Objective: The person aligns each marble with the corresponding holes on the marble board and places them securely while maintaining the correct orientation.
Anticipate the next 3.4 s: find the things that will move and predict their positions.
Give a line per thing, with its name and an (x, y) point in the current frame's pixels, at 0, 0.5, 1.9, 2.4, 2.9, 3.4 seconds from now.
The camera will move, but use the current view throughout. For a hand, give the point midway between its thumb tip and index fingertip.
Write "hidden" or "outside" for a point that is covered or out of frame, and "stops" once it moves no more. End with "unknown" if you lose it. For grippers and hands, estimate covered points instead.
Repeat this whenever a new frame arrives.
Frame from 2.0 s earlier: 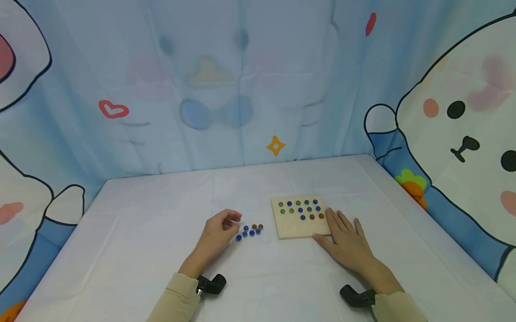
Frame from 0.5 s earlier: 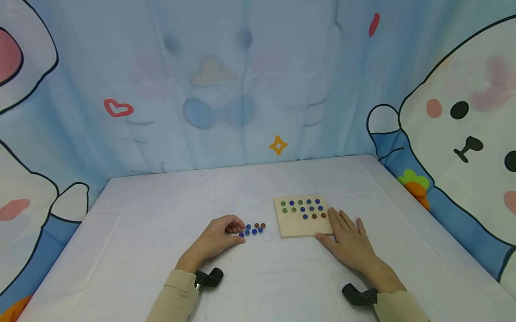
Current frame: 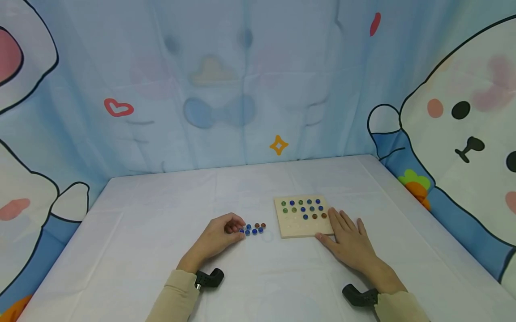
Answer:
dark blue glass marble: (242, 230) (240, 223) (256, 208) (265, 208) (275, 208) (283, 209)
left hand: (260, 228) (258, 222) (271, 207) (280, 206) (291, 206) (298, 208)

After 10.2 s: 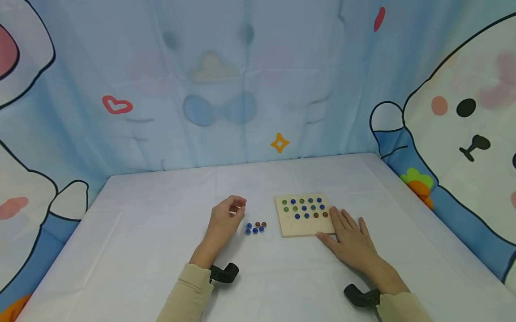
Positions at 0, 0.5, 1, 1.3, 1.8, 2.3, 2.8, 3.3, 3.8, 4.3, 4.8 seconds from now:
blue glass marble: (248, 232) (248, 232) (248, 232) (248, 232) (248, 229) (248, 225) (248, 222) (246, 215) (251, 215) (259, 215) (267, 213)
left hand: (260, 203) (261, 210) (266, 217) (266, 219) (265, 225) (264, 223) (263, 220) (262, 214) (266, 213) (273, 214) (282, 211)

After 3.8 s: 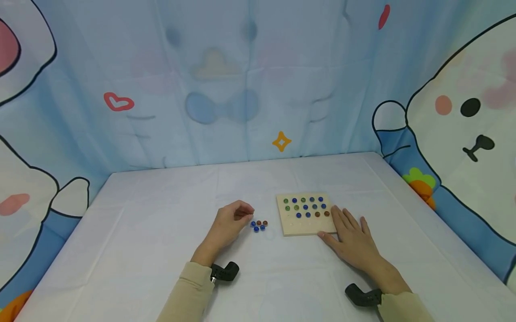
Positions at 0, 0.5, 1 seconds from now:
blue glass marble: (252, 214) (260, 213) (268, 211)
left hand: (267, 212) (275, 213) (283, 210)

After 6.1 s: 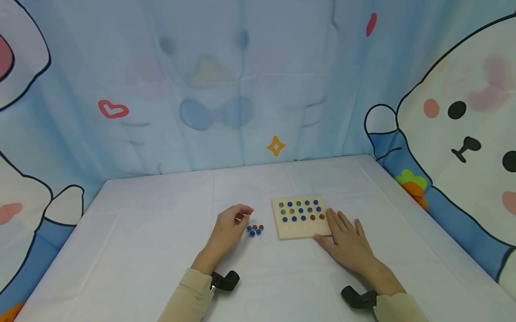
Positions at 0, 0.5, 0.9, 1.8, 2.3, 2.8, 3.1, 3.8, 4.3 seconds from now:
blue glass marble: (249, 228) (249, 228) (249, 228) (250, 227) (250, 224) (248, 218) (250, 216) (258, 214) hidden
left hand: (265, 212) (263, 215) (264, 219) (266, 223) (265, 221) (263, 214) (265, 213) (273, 211) unknown

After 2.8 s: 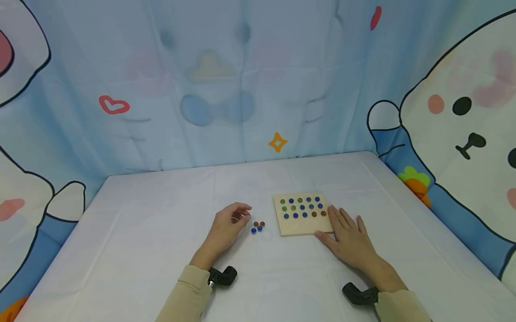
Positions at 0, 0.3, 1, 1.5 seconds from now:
blue glass marble: (249, 215) (251, 213) (259, 211) hidden

